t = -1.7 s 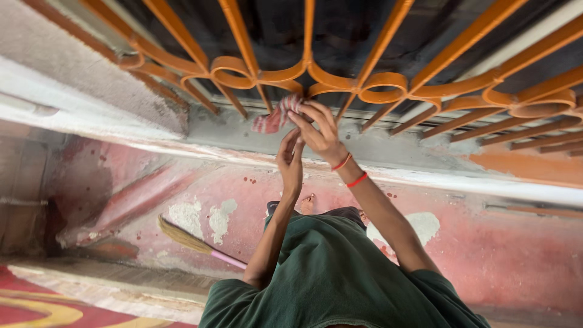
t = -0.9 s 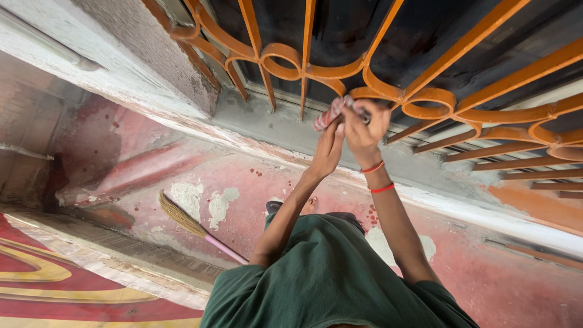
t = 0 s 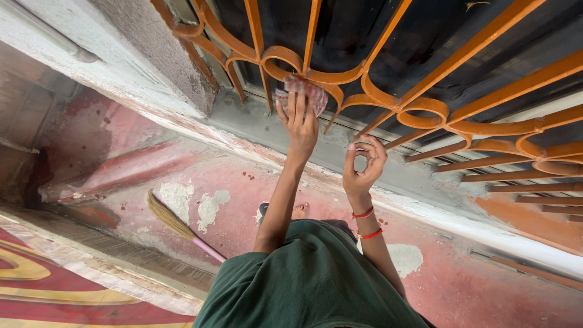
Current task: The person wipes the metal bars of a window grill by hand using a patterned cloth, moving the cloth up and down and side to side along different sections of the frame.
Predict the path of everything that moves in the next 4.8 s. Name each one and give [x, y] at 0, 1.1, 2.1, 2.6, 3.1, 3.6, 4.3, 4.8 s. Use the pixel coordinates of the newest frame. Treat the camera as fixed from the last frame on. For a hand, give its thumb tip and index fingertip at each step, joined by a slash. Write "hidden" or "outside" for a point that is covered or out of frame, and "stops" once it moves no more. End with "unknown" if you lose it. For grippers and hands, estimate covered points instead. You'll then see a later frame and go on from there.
red and white checked cloth: [302, 95] [250, 92] [192, 71] [238, 117] [351, 117] [400, 118] [392, 137] [464, 133]
left hand: [312, 110]/[311, 103] [263, 104]/[260, 90] [206, 75]/[196, 71] [238, 127]/[233, 125] [349, 131]/[346, 121] [395, 135]/[401, 130] [396, 151]/[394, 145] [451, 152]/[461, 137]
right hand: [351, 147]/[371, 137] [276, 138]/[281, 115] [279, 135]/[287, 120] [296, 133]/[307, 117] [358, 140]/[385, 124] [405, 141]/[415, 134] [391, 162]/[410, 149] [449, 141]/[472, 131]

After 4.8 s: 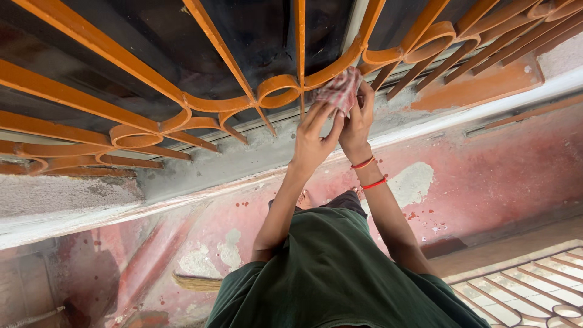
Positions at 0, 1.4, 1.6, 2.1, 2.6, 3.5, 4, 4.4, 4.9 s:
red and white checked cloth: [339, 91] [415, 44] [423, 48] [379, 95] [385, 93] outside outside [480, 8] [459, 24]
left hand: [340, 114]/[336, 99] [415, 76]/[416, 56] [429, 75]/[428, 50] [382, 102]/[375, 95] [386, 105]/[384, 98] outside unknown
right hand: [337, 102]/[345, 84] [407, 65]/[424, 42] [407, 71]/[426, 47] [376, 112]/[379, 100] [388, 113]/[391, 103] outside unknown

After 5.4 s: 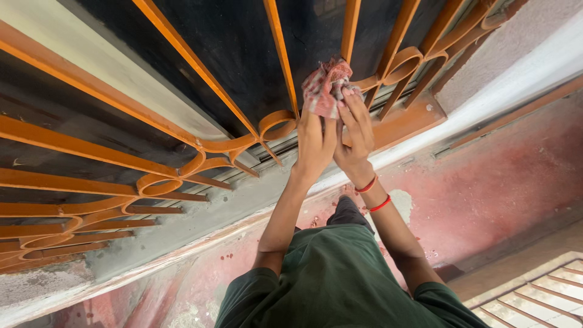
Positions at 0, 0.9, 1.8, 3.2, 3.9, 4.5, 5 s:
red and white checked cloth: [326, 87] [400, 82] [348, 105] [331, 143] [337, 137] [394, 67] hidden
left hand: [334, 113]/[328, 91] [368, 158]/[369, 140] [348, 165]/[348, 158] [335, 180]/[335, 173] [328, 184]/[328, 178] stops
right hand: [341, 117]/[343, 103] [384, 102]/[399, 86] [347, 113]/[356, 101] [334, 145]/[336, 143] [340, 138]/[342, 142] [390, 97]/[402, 82] unknown

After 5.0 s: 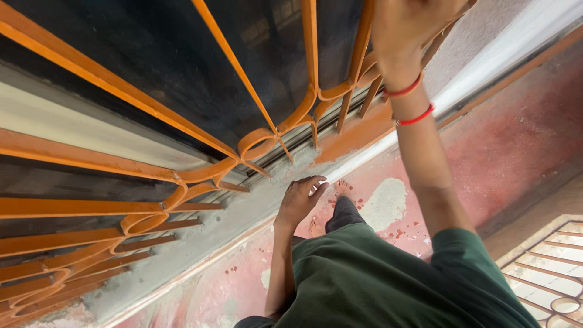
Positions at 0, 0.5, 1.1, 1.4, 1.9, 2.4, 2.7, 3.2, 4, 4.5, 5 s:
red and white checked cloth: hidden hidden [360, 87] [355, 88] [319, 143] [333, 147] [322, 148] [289, 174] [294, 179] [319, 162] [318, 131]
left hand: [326, 186]/[323, 179] [338, 172]/[336, 164] [360, 163]/[355, 156] [360, 177]/[354, 172] [353, 188]/[348, 184] [328, 213]/[323, 209] [333, 211]/[328, 208] [308, 217]/[304, 210] [290, 207]/[283, 199] [309, 198]/[304, 191] [325, 188]/[320, 180]

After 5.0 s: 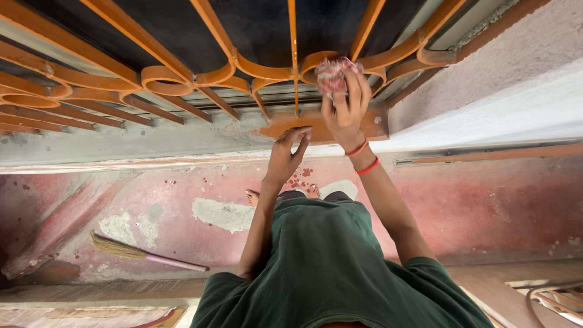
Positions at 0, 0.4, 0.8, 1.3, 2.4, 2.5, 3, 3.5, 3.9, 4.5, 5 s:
red and white checked cloth: [337, 76] [337, 71] [331, 74] [330, 72] [362, 31] [371, 25] outside outside [391, 34] [369, 101] [395, 66]
left hand: [307, 140]/[308, 129] [306, 141]/[307, 131] [309, 143]/[310, 135] [305, 146]/[308, 138] [336, 137]/[338, 129] [336, 137]/[337, 129] [335, 135]/[336, 127] [328, 131]/[329, 122] [334, 130]/[336, 120] [362, 110]/[356, 94] [401, 74]/[403, 35]
right hand: [331, 91]/[336, 83] [332, 86]/[334, 75] [345, 82]/[341, 68] [320, 92]/[320, 79] [361, 53]/[359, 38] [384, 53]/[378, 39] [370, 22]/outside outside [361, 46]/[378, 12] [359, 135]/[362, 121] [393, 143]/[400, 127]

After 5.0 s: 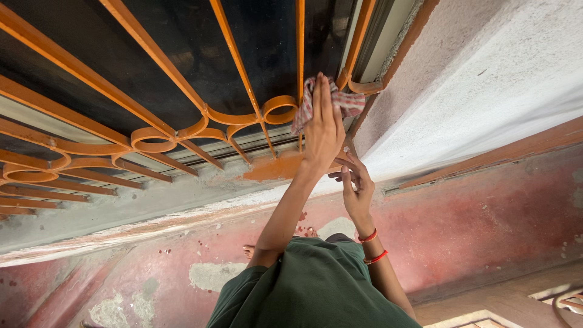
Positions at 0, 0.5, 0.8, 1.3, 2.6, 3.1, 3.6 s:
red and white checked cloth: [326, 104] [375, 9] [342, 101] [332, 61] [352, 105] [339, 101] [352, 99]
left hand: [334, 109]/[324, 79] [378, 18]/outside [341, 109]/[342, 89] [348, 82]/[357, 66] [321, 151]/[319, 132] [314, 162]/[317, 153] [319, 162]/[323, 155]
right hand: [344, 168]/[348, 152] [354, 168]/[355, 154] [364, 163]/[364, 150] [356, 146]/[361, 128] [335, 119]/[354, 105] [333, 102]/[328, 98] [356, 109]/[348, 91]

